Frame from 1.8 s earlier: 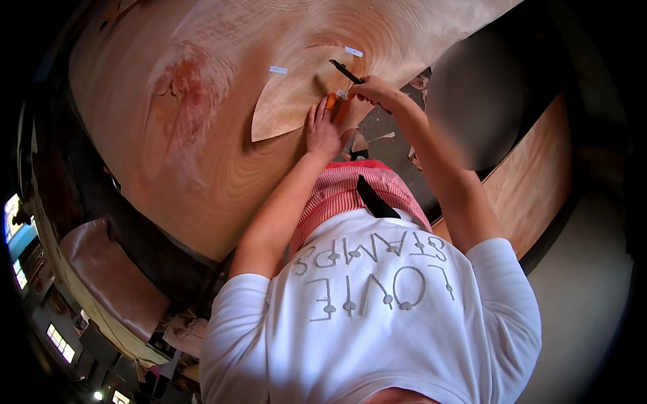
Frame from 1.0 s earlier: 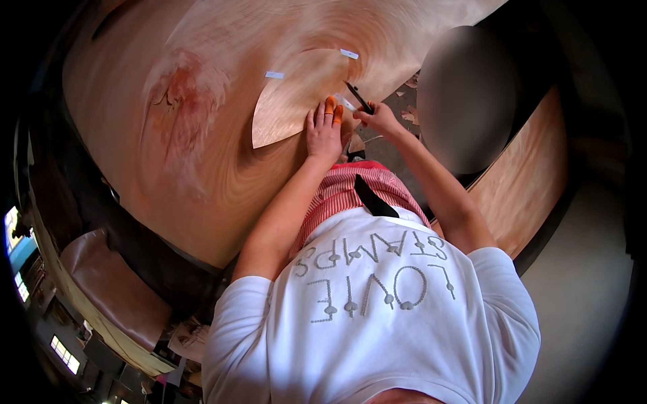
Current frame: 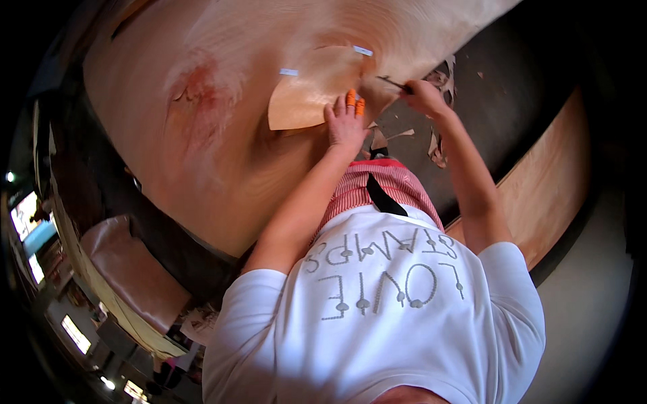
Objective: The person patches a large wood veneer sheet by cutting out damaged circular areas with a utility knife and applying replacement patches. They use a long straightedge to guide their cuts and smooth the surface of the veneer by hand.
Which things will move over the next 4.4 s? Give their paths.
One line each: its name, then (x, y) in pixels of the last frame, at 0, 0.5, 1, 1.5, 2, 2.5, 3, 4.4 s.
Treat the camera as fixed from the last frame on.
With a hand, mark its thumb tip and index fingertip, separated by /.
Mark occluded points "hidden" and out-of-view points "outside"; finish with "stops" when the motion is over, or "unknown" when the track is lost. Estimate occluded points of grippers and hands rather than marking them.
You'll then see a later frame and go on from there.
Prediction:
black utility knife: (395, 85) (383, 116) (334, 121) (343, 122) (361, 127) (359, 127) (343, 124) (300, 113)
reddish damaged veneer scrap: hidden hidden hidden hidden (307, 135) (236, 206) (271, 119) (271, 119)
short white tape strip: hidden (344, 128) (283, 145) (292, 137) (317, 131) (313, 134) (294, 138) (259, 132)
left hand: (369, 129)/(360, 101) (320, 141)/(296, 119) (313, 154)/(294, 134) (283, 133)/(274, 129) (269, 141)/(270, 139) (202, 192)/(195, 185) (297, 149)/(284, 128) (291, 151)/(283, 137)
right hand: (402, 95)/(404, 93) (379, 126)/(371, 120) (329, 130)/(330, 131) (335, 128)/(337, 131) (351, 134)/(347, 127) (350, 135)/(348, 132) (336, 133)/(336, 132) (294, 125)/(298, 125)

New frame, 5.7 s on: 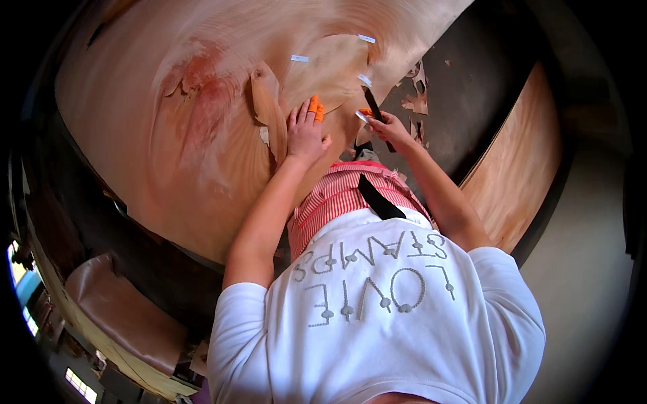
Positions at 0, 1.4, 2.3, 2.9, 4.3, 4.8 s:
black utility knife: (376, 112) (405, 118) (424, 57) outside outside outside
large veneer sheet with knots: (303, 32) (303, 32) (303, 32) (302, 4) (288, 44) (282, 37)
reddish damaged veneer scrap: (268, 111) (325, 97) (375, 96) hidden hidden hidden
left hand: (329, 135)/(320, 107) (349, 138)/(355, 133) (258, 140)/(225, 132) (263, 106)/(231, 114) (251, 130)/(217, 135) (178, 138)/(154, 155)
right hand: (369, 119)/(364, 118) (399, 127)/(399, 127) (432, 67)/(426, 54) outside outside outside

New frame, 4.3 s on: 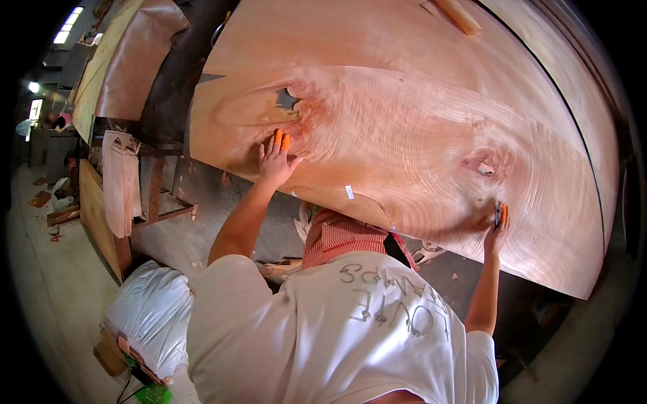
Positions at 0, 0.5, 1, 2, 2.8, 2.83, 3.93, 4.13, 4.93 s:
black utility knife: (497, 215) (447, 198) (469, 116) (468, 61) (282, 156) (278, 156) (386, 49) (389, 71) (397, 141)
large veneer sheet with knots: (389, 151) (388, 143) (403, 148) (401, 148) (354, 163) stops
veneer offcut with leaf-shaped cutouts: (455, 15) (455, 15) (455, 15) (438, 5) (386, 102) (386, 103) (319, 92) (306, 36) (349, 107)
left hand: (299, 159)/(286, 136) (275, 108)/(258, 94) (313, 80)/(296, 66) (310, 81)/(295, 66) (310, 78)/(329, 96) (304, 77)/(324, 97) (255, 56)/(258, 53) (222, 29)/(226, 16) (285, 136)/(289, 117)
right hand: (497, 220)/(505, 209) (450, 206)/(456, 187) (466, 120)/(468, 105) (464, 49)/(458, 40) (294, 160)/(287, 144) (289, 160)/(284, 148) (376, 53)/(378, 54) outside (382, 146)/(387, 142)

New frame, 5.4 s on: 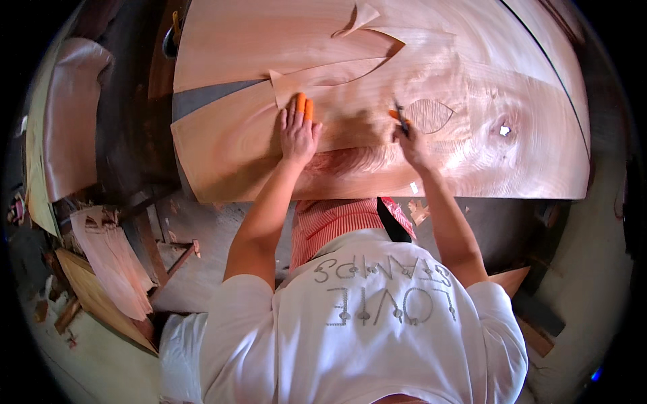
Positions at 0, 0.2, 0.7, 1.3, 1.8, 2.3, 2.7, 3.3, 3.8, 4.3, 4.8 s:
black utility knife: (401, 119) (383, 106) (319, 122) (303, 121) (361, 147) (384, 118) (301, 100) (348, 81) (353, 83) (386, 138) (382, 149)
left hand: (320, 125)/(308, 102) (299, 112)/(289, 94) (286, 110)/(274, 93) (287, 112)/(280, 94) (299, 113)/(280, 95) (298, 113)/(279, 94) (301, 111)/(279, 95) (300, 111)/(280, 93) (330, 112)/(329, 92) (334, 115)/(333, 94) (334, 116)/(333, 94)
right hand: (396, 129)/(394, 114) (375, 107)/(370, 106) (333, 138)/(325, 117) (317, 144)/(317, 136) (392, 154)/(372, 146) (413, 102)/(406, 103) (333, 80)/(320, 86) (377, 85)/(367, 83) (385, 93)/(372, 88) (392, 164)/(395, 159) (387, 174)/(390, 161)

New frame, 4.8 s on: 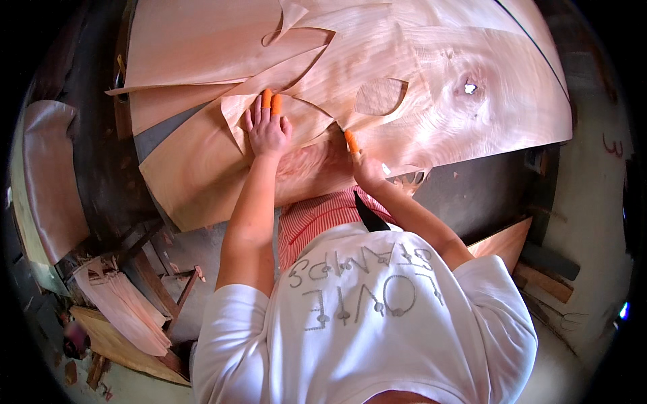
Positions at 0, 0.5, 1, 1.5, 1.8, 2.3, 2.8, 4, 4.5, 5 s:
black utility knife: (345, 136) (405, 99) (417, 53) (461, 34) (518, 70) (542, 127) (568, 154) hidden hidden hidden
veneer offcut with leaf-shaped cutouts: (349, 76) (347, 72) (344, 75) (375, 49) (414, 62) (448, 99) (519, 87) (499, 68) stops
small pointed veneer patch: (301, 123) (301, 123) (301, 123) (296, 113) (302, 116) (309, 122) (296, 121) (284, 117) (275, 119) (274, 118)
left hand: (284, 118)/(278, 97) (284, 119)/(277, 98) (284, 119)/(276, 100) (289, 119)/(281, 109) (286, 121)/(280, 108) (291, 119)/(283, 105) (287, 125)/(275, 108) (273, 123)/(258, 111) (271, 123)/(260, 110) (263, 121)/(251, 112)
right hand: (355, 161)/(355, 146) (401, 103)/(398, 99) (414, 60)/(416, 56) (446, 46)/(450, 48) (489, 75)/(496, 77) (522, 129)/(525, 129) (556, 141)/(554, 144) unknown

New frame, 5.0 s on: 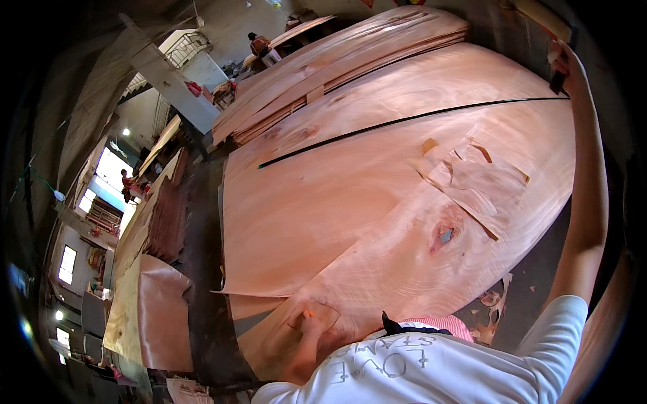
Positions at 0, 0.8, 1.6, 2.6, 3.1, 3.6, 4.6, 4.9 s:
black utility knife: (559, 74) (549, 121) hidden (476, 250) (400, 303) (363, 308) (380, 303) (384, 295)
small pointed veneer patch: (317, 316) (317, 317) (316, 316) (325, 313) (319, 315) (319, 317) (324, 329) (323, 327)
long white tape strip: (539, 38) (548, 62) (567, 120) (461, 272) (404, 316) (351, 311) (376, 309) (379, 303)
left hand: (313, 319)/(306, 313) (316, 318)/(311, 311) (315, 318)/(310, 309) (321, 316)/(316, 309) (323, 324)/(316, 313) (327, 324)/(317, 313) (360, 336)/(356, 316) (348, 330)/(341, 315)
right hand: (558, 40)/(553, 43) (540, 104)/(529, 107) unknown

